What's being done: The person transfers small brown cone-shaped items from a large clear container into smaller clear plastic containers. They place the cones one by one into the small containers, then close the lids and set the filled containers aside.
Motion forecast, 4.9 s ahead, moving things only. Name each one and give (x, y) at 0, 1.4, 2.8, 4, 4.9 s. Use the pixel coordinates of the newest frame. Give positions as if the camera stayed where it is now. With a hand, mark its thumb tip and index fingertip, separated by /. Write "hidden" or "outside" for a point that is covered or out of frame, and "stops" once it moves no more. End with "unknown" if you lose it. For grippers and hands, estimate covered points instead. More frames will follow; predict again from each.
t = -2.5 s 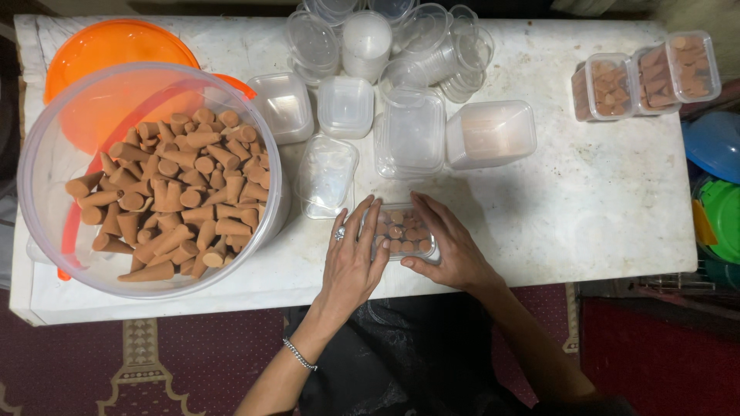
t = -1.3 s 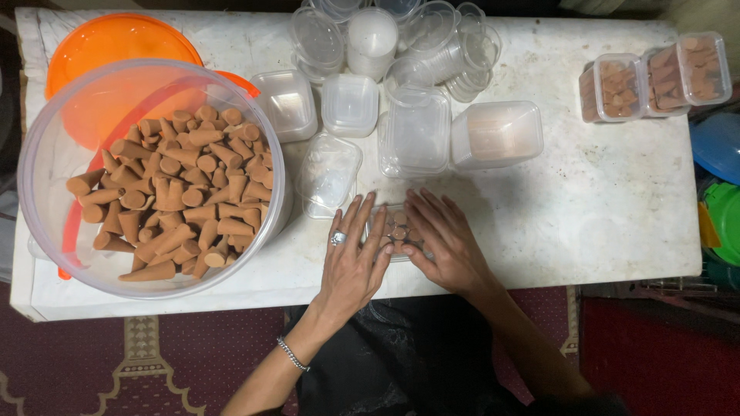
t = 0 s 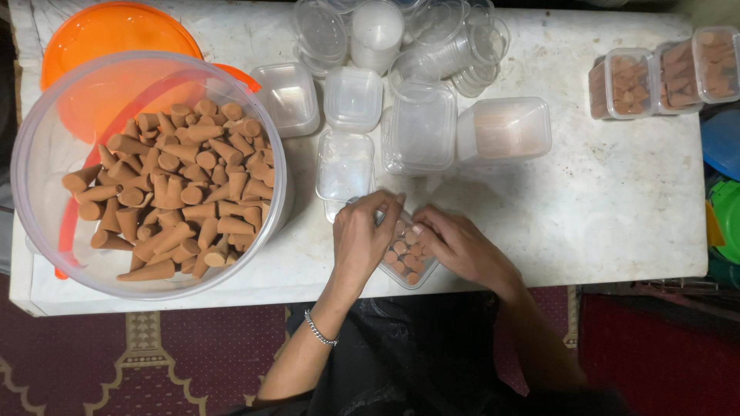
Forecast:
lidded clear box filled with cones: (405, 253) (416, 243) (415, 245) (484, 220) (698, 67)
left hand: (402, 197)/(403, 209) (400, 215)/(393, 207) (383, 240)/(363, 212) (476, 251)/(441, 197) (696, 67)/(674, 21)
right hand: (417, 223)/(412, 229) (427, 200)/(417, 206) (433, 256)/(439, 237) (508, 251)/(497, 214) (731, 99)/(700, 91)

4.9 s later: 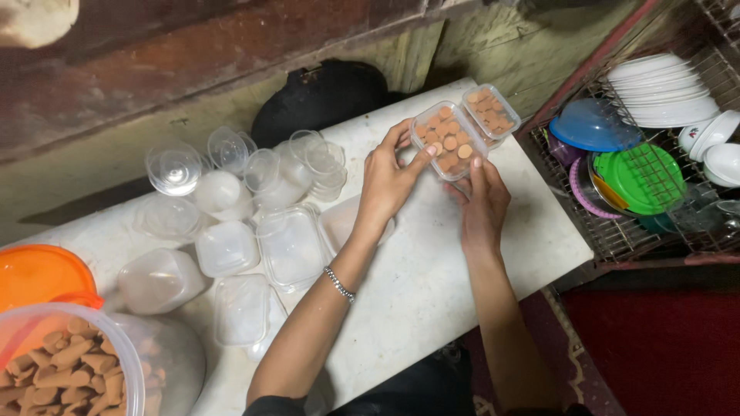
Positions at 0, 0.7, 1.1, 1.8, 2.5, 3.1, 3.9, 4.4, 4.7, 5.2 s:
left hand: (438, 147)/(416, 119) (441, 134)/(423, 117) (444, 135)/(420, 118) (442, 137)/(413, 136) (452, 143)/(423, 135) (450, 143)/(423, 133) (446, 156)/(405, 139) (357, 219)/(337, 195) (317, 237)/(310, 225) (320, 244)/(319, 231)
right hand: (478, 154)/(466, 150) (479, 144)/(474, 144) (480, 141)/(473, 142) (527, 113)/(531, 114) (504, 114)/(505, 113) (501, 119)/(502, 129) (515, 136)/(537, 134) (426, 172)/(434, 164) (375, 212)/(387, 197) (382, 217)/(384, 209)

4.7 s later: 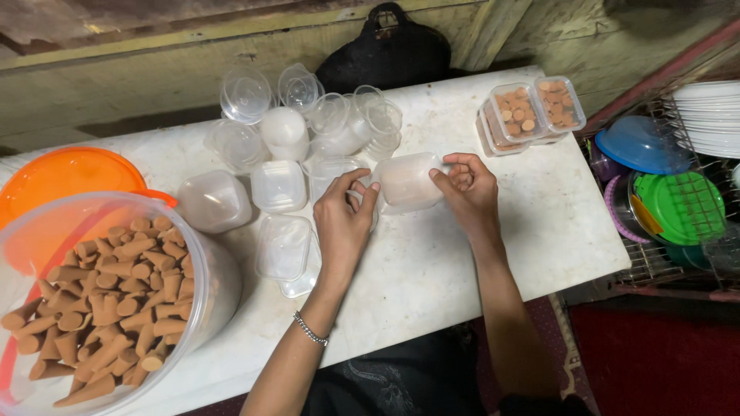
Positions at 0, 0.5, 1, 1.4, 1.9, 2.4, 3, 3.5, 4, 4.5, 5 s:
open clear rectangular box: (410, 179) (409, 179) (409, 176) (411, 174) (410, 174) (398, 187) (353, 255) (347, 286) (349, 296) (358, 298) (345, 294)
left hand: (375, 186)/(369, 173) (376, 194)/(375, 182) (374, 195)/(374, 177) (377, 192)/(375, 170) (380, 198)/(368, 175) (362, 220)/(351, 190) (320, 286)/(314, 259) (316, 315)/(311, 290) (321, 326)/(315, 300) (303, 317)/(290, 290) (296, 301)/(271, 275)
right hand: (431, 175)/(445, 163) (438, 180)/(442, 173) (444, 173)/(444, 165) (449, 175)/(444, 172) (451, 179)/(441, 171) (442, 203)/(437, 170) (391, 272)/(388, 230) (379, 303)/(378, 265) (377, 313)/(376, 279) (386, 314)/(385, 279) (376, 306)/(375, 275)

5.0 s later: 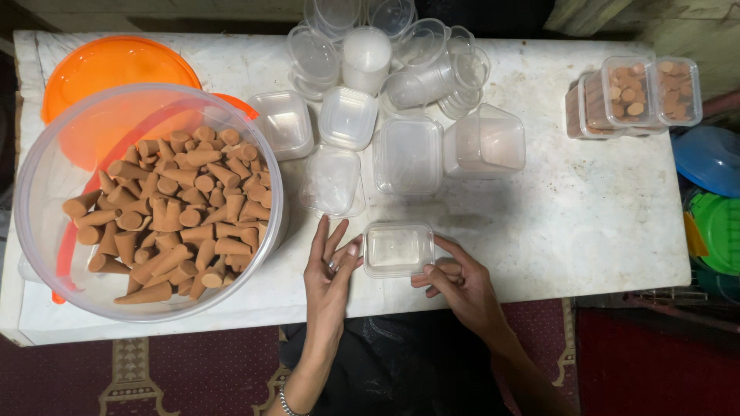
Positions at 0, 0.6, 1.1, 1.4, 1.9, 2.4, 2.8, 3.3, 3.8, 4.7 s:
small brown cone: hidden hidden hidden hidden hidden hidden hidden hidden (119, 202) (368, 274)
small brown cone: hidden hidden hidden hidden hidden hidden hidden (165, 178) (186, 188) (386, 219)
left hand: (352, 247)/(324, 215) (372, 260)/(364, 234) (315, 331)/(321, 292) (154, 377)/(138, 316) outside (96, 183)/(101, 202) (120, 165)/(128, 183) (98, 174)/(108, 197) (132, 211)/(133, 191) (366, 285)/(373, 273)
right hand: (428, 268)/(428, 237) (430, 240)/(429, 220) (419, 223)/(411, 201) (316, 219)/(290, 187) (119, 181)/(141, 163) (171, 166)/(176, 163) (168, 175)/(149, 174) (151, 190)/(169, 170) (192, 197)/(182, 176) (394, 230)/(383, 217)

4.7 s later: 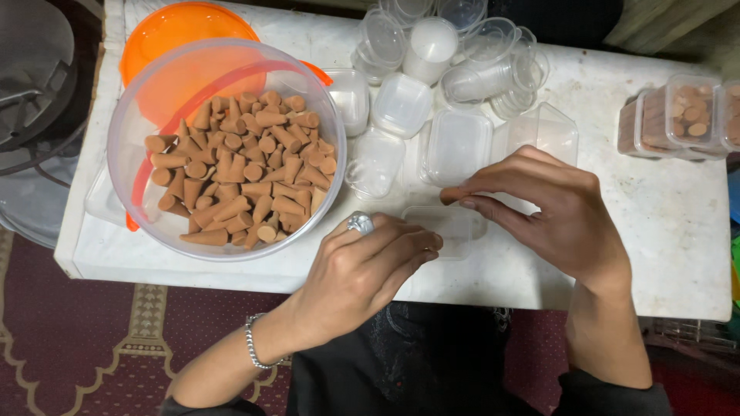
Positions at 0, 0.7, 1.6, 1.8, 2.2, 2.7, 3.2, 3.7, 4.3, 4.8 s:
small brown cone: (435, 242) hidden hidden hidden hidden hidden (409, 220) stops
small brown cone: (452, 195) hidden hidden hidden hidden hidden (419, 218) stops
left hand: (427, 255)/(433, 245) (418, 224)/(417, 221) (410, 225)/(412, 219) (413, 226)/(417, 210) (401, 224)/(408, 197) (400, 224)/(404, 209) (403, 224)/(405, 209) (400, 256)/(403, 242) (194, 203)/(184, 193) (212, 167)/(204, 165)
right hand: (457, 207)/(451, 192) (434, 222)/(432, 222) (428, 221)/(428, 218) (425, 220)/(425, 216) (412, 220)/(415, 219) (414, 222)/(417, 218) (429, 222)/(426, 218) (438, 224)/(436, 220) (287, 158)/(284, 152) (299, 116)/(285, 116)

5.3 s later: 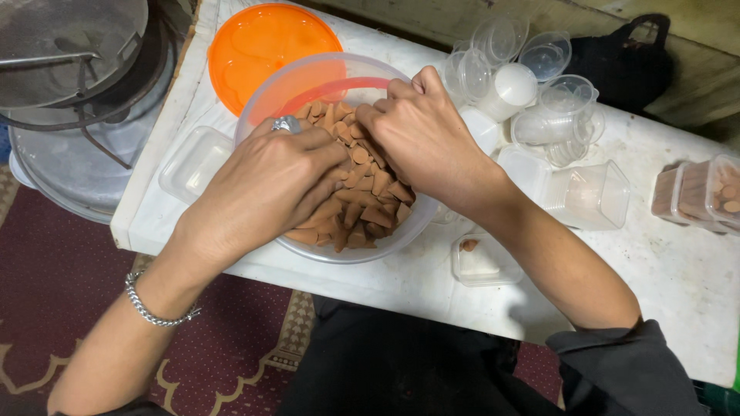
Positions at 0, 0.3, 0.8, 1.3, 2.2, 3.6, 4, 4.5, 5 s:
open clear rectangular box: (487, 260) (487, 260) (487, 260) (487, 260) (487, 260) (503, 258) (497, 257) (501, 264) (516, 268)
small brown cone: hidden (347, 167) (458, 255) (509, 252) hidden (487, 246) stops
small brown cone: hidden (374, 142) (493, 191) (563, 241) hidden (498, 247) stops
left hand: (338, 176)/(321, 181) (343, 174)/(346, 160) (456, 265)/(453, 264) (518, 277)/(524, 275) (491, 248)/(489, 245) (487, 262)/(486, 232) (473, 266)/(466, 242) (473, 273)/(469, 243) (446, 327)/(458, 293)
right hand: (390, 124)/(384, 134) (378, 138)/(375, 133) (509, 199)/(516, 183) (575, 250)/(568, 243) (505, 251)/(505, 247) (522, 246)/(524, 234) (526, 256)/(526, 241) (533, 269)/(530, 253) (534, 253)/(533, 226)

